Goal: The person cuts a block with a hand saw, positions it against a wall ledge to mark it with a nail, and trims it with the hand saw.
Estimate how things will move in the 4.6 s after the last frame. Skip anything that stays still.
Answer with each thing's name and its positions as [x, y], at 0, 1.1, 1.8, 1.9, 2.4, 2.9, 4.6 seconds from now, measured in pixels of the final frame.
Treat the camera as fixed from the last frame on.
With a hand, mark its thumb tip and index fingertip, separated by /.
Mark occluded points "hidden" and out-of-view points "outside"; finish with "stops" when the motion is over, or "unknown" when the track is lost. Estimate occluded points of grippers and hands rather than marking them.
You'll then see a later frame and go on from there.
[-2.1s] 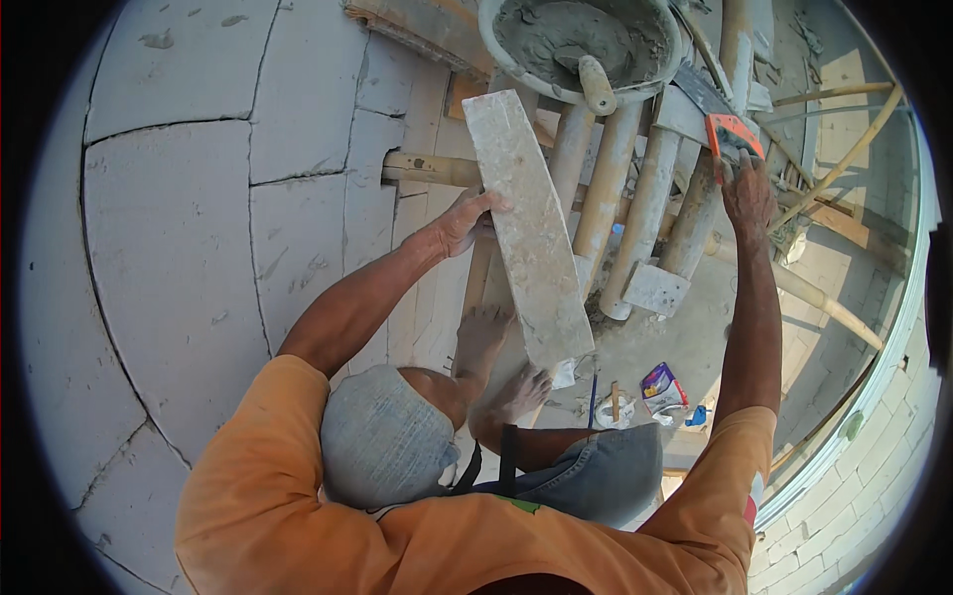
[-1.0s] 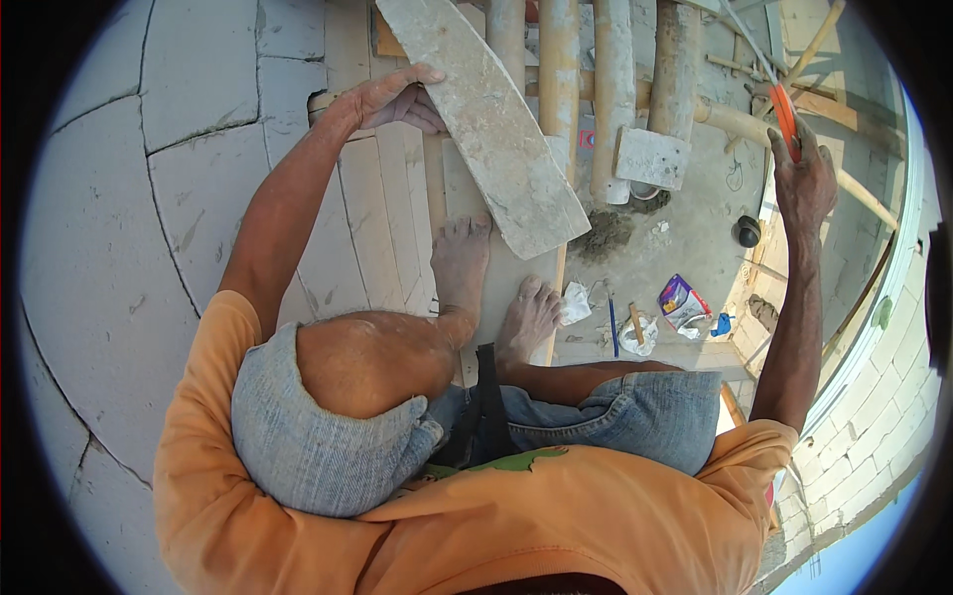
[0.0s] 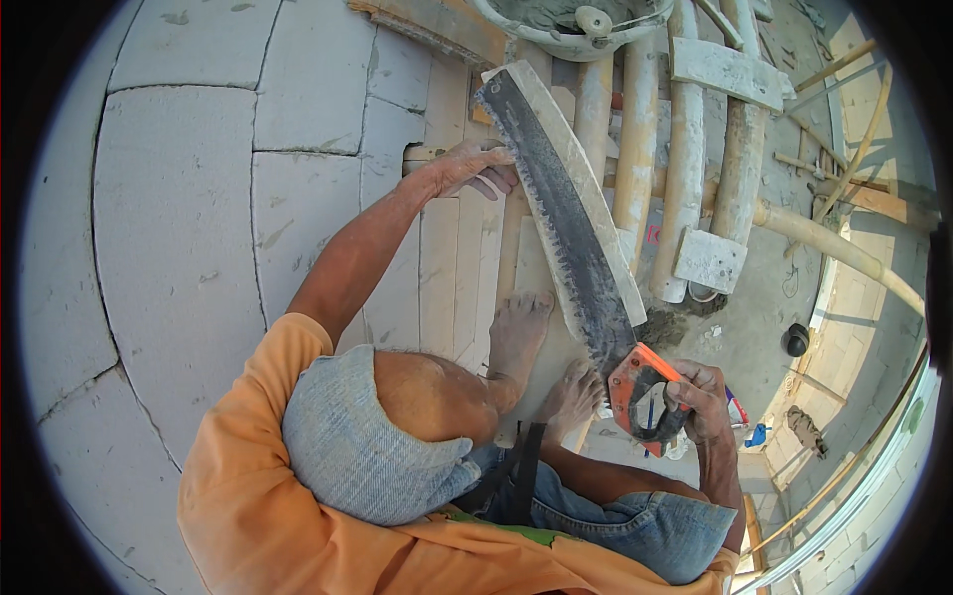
long pale concrete block: [573, 186] [567, 217] [573, 193] [574, 190] [575, 189] [575, 187] [573, 204]
hand saw with orange handle: [581, 260] [569, 271] [565, 248] [567, 246] [567, 246] [567, 244] [566, 261]
left hand: [512, 150]/[514, 161] [516, 93]/[509, 62] [504, 82]/[505, 63] [504, 83]/[506, 64] [505, 82]/[507, 63] [504, 85]/[506, 63] [499, 79]/[504, 62]
right hand: [674, 386]/[659, 367] [663, 365]/[641, 354] [656, 361]/[647, 350] [656, 361]/[648, 351] [658, 363]/[650, 352] [655, 365]/[649, 352] [682, 349]/[678, 338]

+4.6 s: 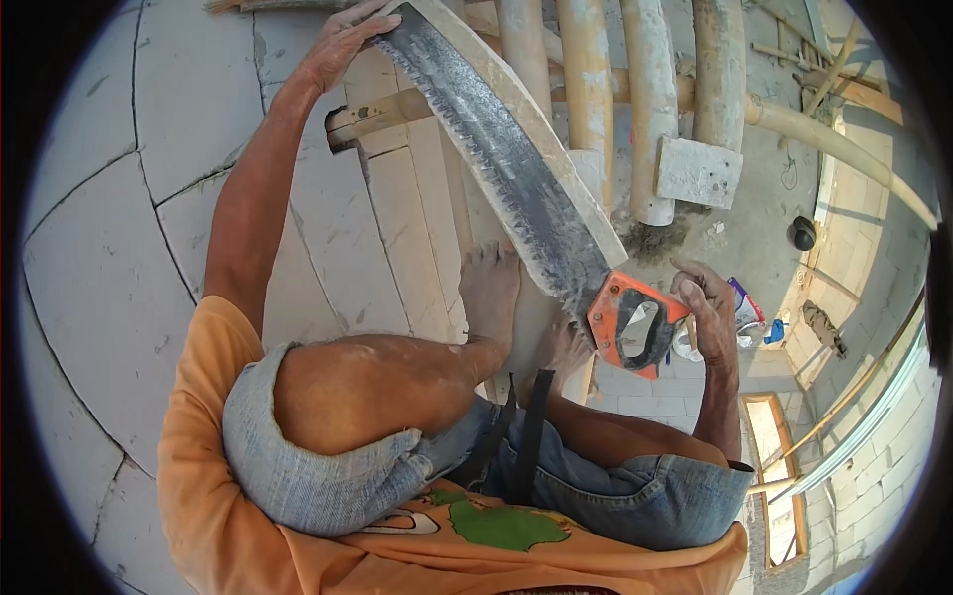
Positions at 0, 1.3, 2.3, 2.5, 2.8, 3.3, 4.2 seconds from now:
hand saw with orange handle: [529, 196] [527, 205] [526, 177] stops
right hand: [677, 280]/[672, 263] [639, 306]/[650, 299] stops

